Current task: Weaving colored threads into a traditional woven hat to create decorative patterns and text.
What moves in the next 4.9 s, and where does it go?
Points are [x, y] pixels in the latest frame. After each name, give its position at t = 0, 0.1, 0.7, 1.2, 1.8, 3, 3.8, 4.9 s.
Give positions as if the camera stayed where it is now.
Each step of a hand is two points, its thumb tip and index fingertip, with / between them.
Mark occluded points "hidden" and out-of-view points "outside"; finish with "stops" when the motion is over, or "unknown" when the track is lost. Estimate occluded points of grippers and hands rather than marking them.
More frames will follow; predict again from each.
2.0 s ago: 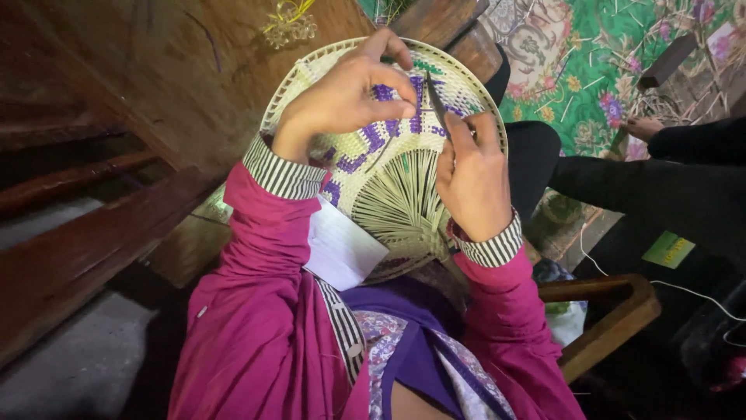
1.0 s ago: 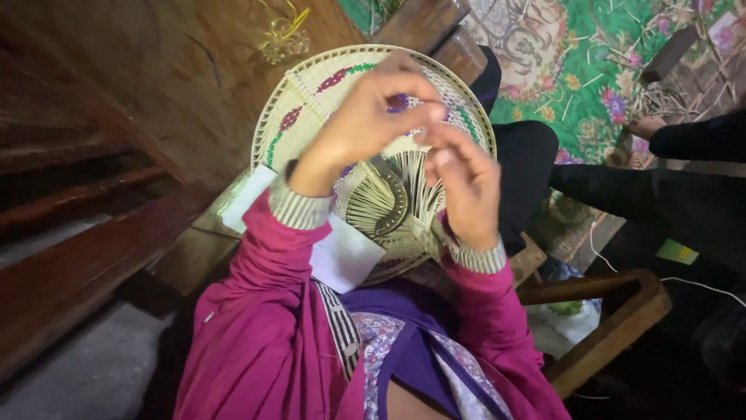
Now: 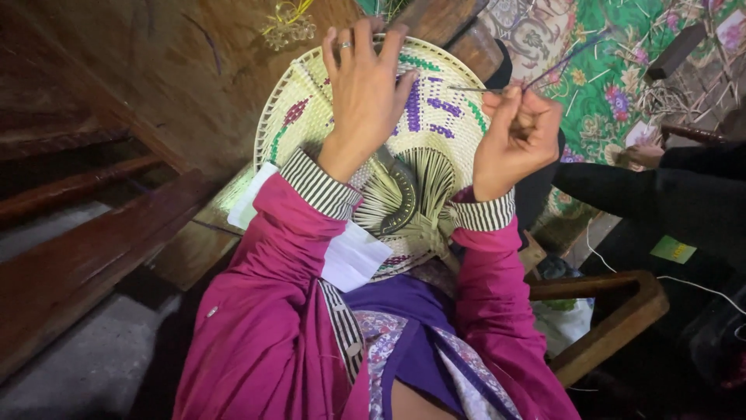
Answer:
thin purple strip: [562, 61] [555, 60] [578, 65] [583, 68] [593, 83] [541, 69] [549, 85] [550, 43]
left hand: [410, 69]/[400, 27] [409, 69]/[400, 26] [411, 71]/[404, 26] [409, 71]/[403, 28] [413, 72]/[404, 29] [429, 70]/[402, 27] [431, 71]/[395, 23] [407, 73]/[404, 26]
right hand: [513, 89]/[518, 96] [512, 90]/[518, 98] [524, 93]/[530, 103] [527, 95]/[532, 103] [540, 103]/[545, 110] [512, 100]/[521, 106] [511, 105]/[520, 110] [513, 91]/[526, 95]

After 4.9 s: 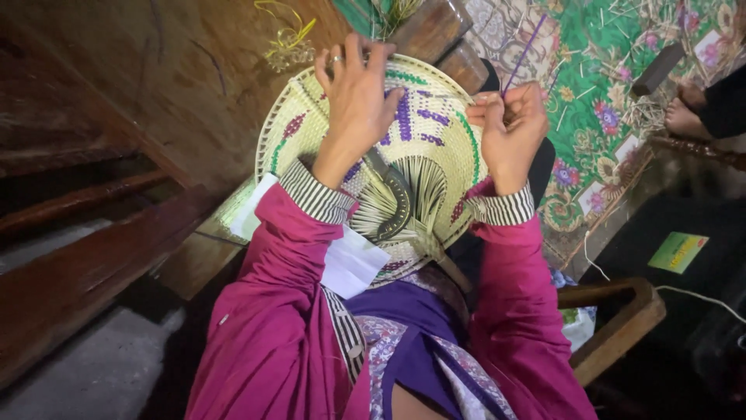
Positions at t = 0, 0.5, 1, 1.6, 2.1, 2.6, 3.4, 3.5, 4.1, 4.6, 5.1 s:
round woven straw fan with purple lettering: [377, 163] [375, 163] [374, 162] [373, 166] [373, 167] [374, 163] [408, 165] [402, 162] [387, 164] [391, 165] [393, 164]
knife with curved dark handle: [393, 187] [393, 187] [393, 187] [393, 187] [393, 187] [393, 187] [393, 187] [393, 187] [393, 187] [386, 175] [453, 136]
thin purple strip: [522, 56] [501, 100] [465, 103] [499, 93] [518, 93] [509, 70] [452, 102] [449, 98] [437, 96] [432, 95] [426, 94]
thin metal weaving needle: [451, 98] [448, 100] [439, 103] [443, 100] [449, 101] [451, 99] [374, 84] hidden hidden hidden hidden
left hand: [395, 90]/[389, 48] [393, 81]/[390, 48] [406, 88]/[389, 46] [411, 91]/[391, 52] [408, 91]/[389, 51] [409, 89]/[387, 49] [367, 96]/[375, 80] [384, 101]/[391, 64] [404, 99]/[407, 91] [402, 101]/[395, 99] [403, 103]/[413, 93]
right hand: [493, 101]/[505, 104] [483, 107]/[487, 111] [457, 127]/[458, 123] [475, 111]/[480, 116] [494, 102]/[502, 110] [483, 104]/[492, 108] [476, 108]/[480, 103] [475, 113]/[478, 100] [461, 118]/[456, 108] [390, 189]/[395, 155] [468, 160]/[461, 115]

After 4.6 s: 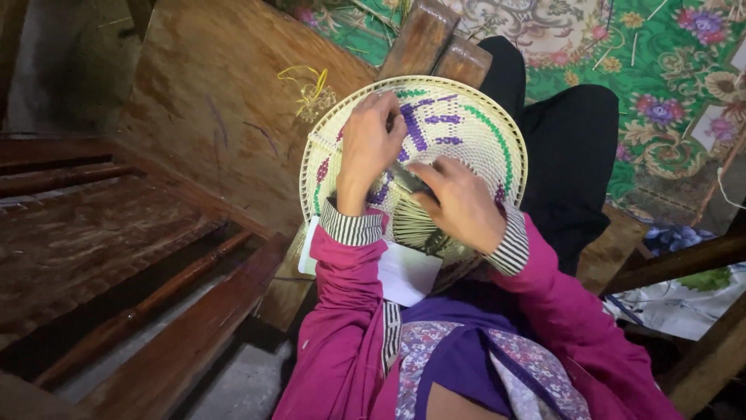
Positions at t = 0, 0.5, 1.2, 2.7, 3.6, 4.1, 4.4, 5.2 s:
knife with curved dark handle: [416, 187] [467, 129] [443, 133] [460, 135] [449, 132] [436, 129] [434, 128] [422, 127]
thin purple strip: [429, 102] [420, 105] [413, 107] [407, 109] [409, 110] [405, 110] [404, 110] [390, 125]
left hand: [403, 119]/[396, 120] [402, 121]/[407, 109] [408, 120]/[401, 116] [384, 126]/[381, 128] [385, 128]/[380, 128] [386, 126]/[383, 126] [387, 126]/[383, 127] [414, 170]/[412, 169]
right hand: [418, 200]/[411, 169] [483, 148]/[458, 110] [464, 153]/[438, 120] [471, 148]/[458, 119] [464, 150]/[449, 121] [454, 145]/[439, 117] [451, 143]/[436, 116] [439, 138]/[438, 129]

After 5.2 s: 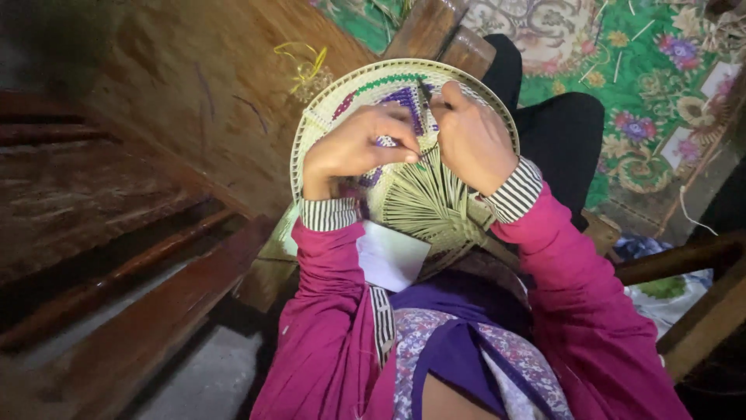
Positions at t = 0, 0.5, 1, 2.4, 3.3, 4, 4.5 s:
knife with curved dark handle: [427, 114] [389, 194] stops
thin purple strip: [394, 110] [384, 120] [400, 130] [524, 68] [511, 69] [517, 70] [528, 75]
thin metal weaving needle: hidden hidden [396, 188] [470, 90] [451, 90] [457, 89] [460, 91]
left hand: [415, 158]/[413, 156] [377, 119]/[370, 112] [401, 101]/[399, 95] [399, 90]/[399, 75] [386, 88]/[385, 58] [380, 93]/[394, 87] [392, 116]/[428, 99]
right hand: [440, 128]/[441, 119] [394, 151]/[392, 130] [393, 173]/[390, 148] [512, 77]/[504, 75] [479, 85]/[480, 77] [501, 85]/[497, 70] [508, 76]/[515, 81]

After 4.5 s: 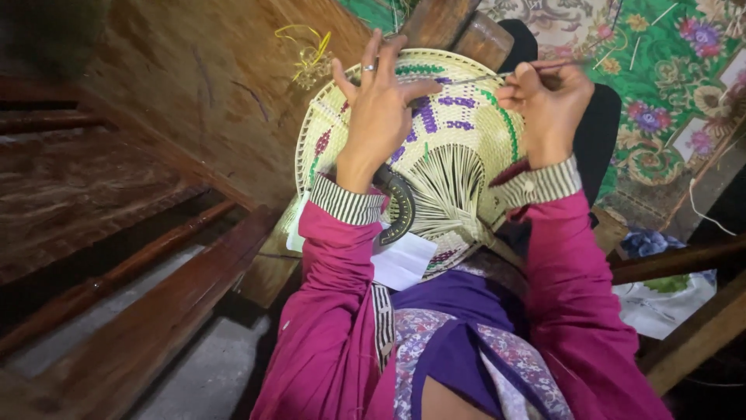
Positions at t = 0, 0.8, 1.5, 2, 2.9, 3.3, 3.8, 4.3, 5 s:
knife with curved dark handle: [395, 187] [395, 187] [395, 187] [395, 187] [395, 187] [395, 187] [388, 186] [474, 155] [446, 107]
thin purple strip: [545, 65] [545, 59] [520, 61] [541, 45] [472, 68] [439, 75] [436, 72] [426, 74] [423, 75]
thin metal weaving needle: [472, 79] [463, 73] [457, 78] [466, 69] [408, 79] [365, 87] hidden hidden hidden
left hand: [399, 104]/[438, 87] [400, 92]/[408, 63] [410, 89]/[401, 55] [411, 81]/[422, 72] [397, 82]/[390, 90] [352, 102]/[348, 99] [398, 88]/[398, 72] [387, 93]/[386, 86] [381, 90]/[385, 86]
right hand: [524, 65]/[531, 71] [512, 67]/[524, 61] [503, 81]/[498, 75] [509, 60]/[518, 55] [483, 66]/[488, 61] [491, 82]/[481, 65] [372, 199]/[381, 143] [475, 179]/[470, 130] [465, 133]/[444, 86]

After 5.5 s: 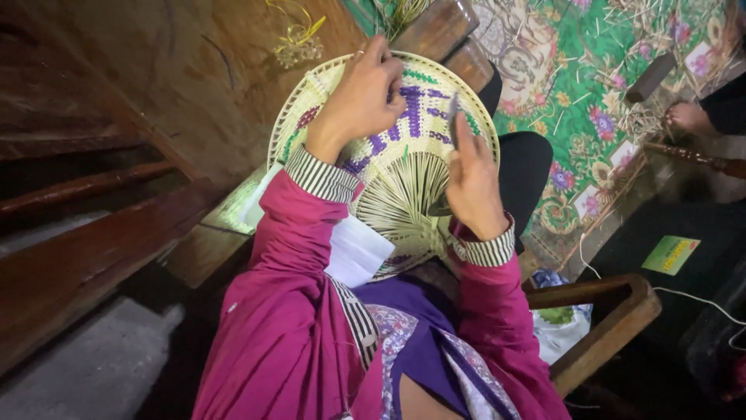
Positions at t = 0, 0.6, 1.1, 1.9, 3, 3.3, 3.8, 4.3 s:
knife with curved dark handle: [455, 131] [457, 137] [451, 120] [461, 124] [441, 123] [435, 108] [428, 102] [434, 92]
left hand: [392, 96]/[390, 91] [383, 91]/[386, 86] [386, 92]/[389, 81] [383, 93]/[387, 86] [390, 93]/[387, 91] [399, 96]/[401, 97] [408, 116]/[414, 114] [391, 84]/[394, 86]
right hand: [456, 160]/[460, 114] [458, 160]/[459, 116] [459, 157]/[457, 115] [470, 154]/[468, 112] [449, 145]/[442, 104] [445, 145]/[438, 103] [441, 137]/[432, 112] [445, 136]/[437, 98]

